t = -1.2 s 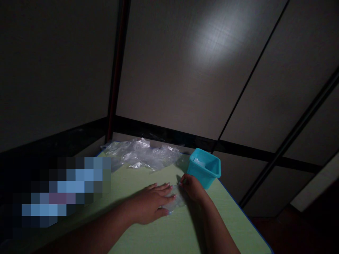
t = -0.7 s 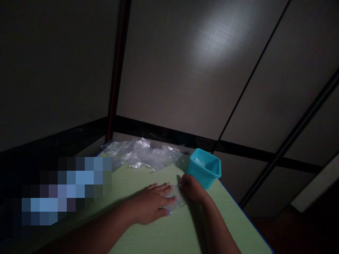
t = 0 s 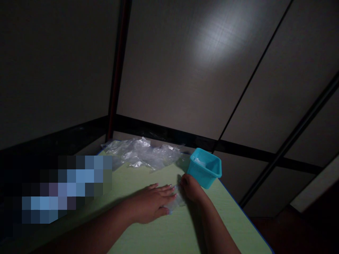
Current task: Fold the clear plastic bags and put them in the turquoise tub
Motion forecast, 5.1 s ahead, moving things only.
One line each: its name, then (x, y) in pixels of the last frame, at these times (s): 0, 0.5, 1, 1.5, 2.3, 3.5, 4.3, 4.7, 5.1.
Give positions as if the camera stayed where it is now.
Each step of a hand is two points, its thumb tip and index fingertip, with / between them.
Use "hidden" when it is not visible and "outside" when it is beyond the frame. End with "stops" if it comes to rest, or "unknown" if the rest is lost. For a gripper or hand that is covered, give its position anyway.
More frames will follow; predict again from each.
small folded clear plastic bag: (175, 197) (174, 197) (168, 197) (169, 196) (169, 197) (163, 199) (165, 201) (168, 197) (168, 195)
left hand: (168, 212)/(179, 195) (168, 218)/(178, 208) (166, 228)/(176, 210) (164, 230)/(176, 209) (157, 218)/(169, 211) (158, 188)/(155, 187) (162, 200)/(152, 210) (165, 201)/(153, 214) (161, 208)/(166, 210)
right hand: (183, 182)/(182, 185) (184, 180)/(183, 183) (167, 187)/(162, 176) (172, 183)/(170, 172) unknown

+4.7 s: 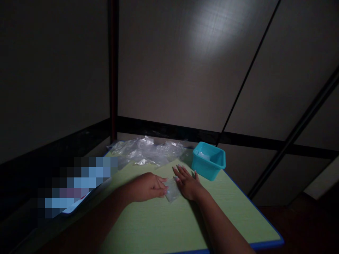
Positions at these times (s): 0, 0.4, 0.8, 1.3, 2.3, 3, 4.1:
small folded clear plastic bag: (172, 190) (172, 189) (174, 178) (169, 176) (156, 185) (157, 184) (161, 190)
left hand: (168, 194)/(159, 207) (166, 200)/(171, 202) (168, 178)/(172, 182) (155, 159)/(159, 165) (153, 179)/(154, 172) (158, 179)/(161, 173) (170, 182)/(171, 179)

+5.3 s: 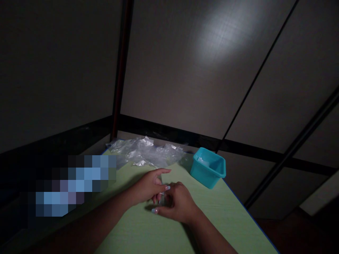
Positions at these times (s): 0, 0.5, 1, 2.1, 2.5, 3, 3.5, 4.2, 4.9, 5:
left hand: (170, 187)/(171, 172) (167, 177)/(168, 169) (157, 197)/(166, 182) (158, 198)/(167, 177) (159, 197)/(166, 176) (161, 192)/(163, 184) (165, 208)/(162, 194) (168, 181)/(164, 182) (151, 159)/(157, 163) (151, 159)/(157, 163)
right hand: (155, 211)/(159, 201) (164, 202)/(163, 204) (166, 205)/(170, 209) (171, 185)/(173, 196) (173, 190)/(174, 194) (171, 192)/(172, 193) (177, 178)/(177, 181) (178, 172)/(171, 186) (153, 206)/(150, 184) (152, 208)/(150, 184)

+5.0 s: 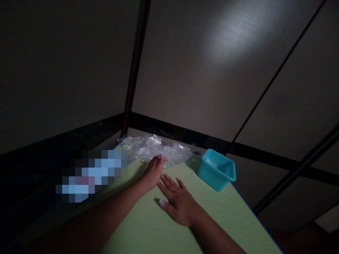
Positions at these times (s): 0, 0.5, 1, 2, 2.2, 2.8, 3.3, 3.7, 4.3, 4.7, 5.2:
small folded clear plastic bag: (169, 188) (166, 184) (165, 187) (170, 193) (171, 194) (174, 195) (175, 195) (178, 196) (176, 195) stops
left hand: (161, 157)/(166, 161) (165, 160)/(169, 163) (167, 162)/(170, 164) (168, 165)/(171, 163) (167, 163)/(169, 162) (166, 163)/(169, 161) (167, 173)/(163, 173) (168, 167)/(162, 177) (167, 168)/(162, 179) (170, 175)/(164, 186) (174, 179)/(163, 182)
right hand: (161, 204)/(159, 181) (168, 190)/(166, 174) (168, 189)/(168, 174) unknown

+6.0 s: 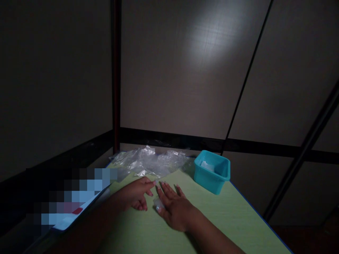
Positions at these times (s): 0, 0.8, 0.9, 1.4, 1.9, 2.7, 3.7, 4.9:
small folded clear plastic bag: (161, 204) hidden hidden hidden (167, 196) (166, 195) (167, 193) (169, 200)
left hand: (156, 180)/(153, 186) (153, 173)/(156, 180) (153, 174)/(156, 181) (156, 177)/(159, 187) (156, 178)/(160, 187) (161, 184)/(163, 191) (165, 186)/(165, 187) (169, 189)/(166, 183)

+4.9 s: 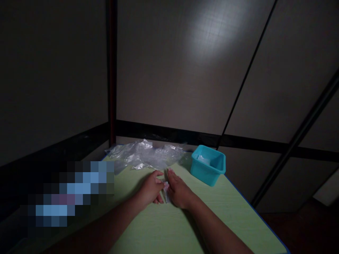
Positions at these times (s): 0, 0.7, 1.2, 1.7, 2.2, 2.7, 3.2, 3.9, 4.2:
small folded clear plastic bag: (167, 192) (171, 186) (168, 184) (172, 176) (204, 177) (186, 185) (200, 164) (202, 168) (196, 170)
turquoise plastic tub: (208, 165) (208, 165) (208, 165) (208, 165) (207, 164) (207, 171) (202, 179) stops
left hand: (166, 182)/(164, 176) (165, 181)/(166, 171) (163, 179)/(162, 171) (163, 180)/(162, 168) (160, 177)/(162, 167) stops
right hand: (168, 186)/(168, 170) (173, 174)/(169, 176) (171, 179)/(176, 181) (180, 171)/(183, 175) (206, 171)/(209, 172) (188, 176)/(192, 177) (201, 156)/(207, 158) (201, 163)/(205, 164) (192, 163)/(196, 164)

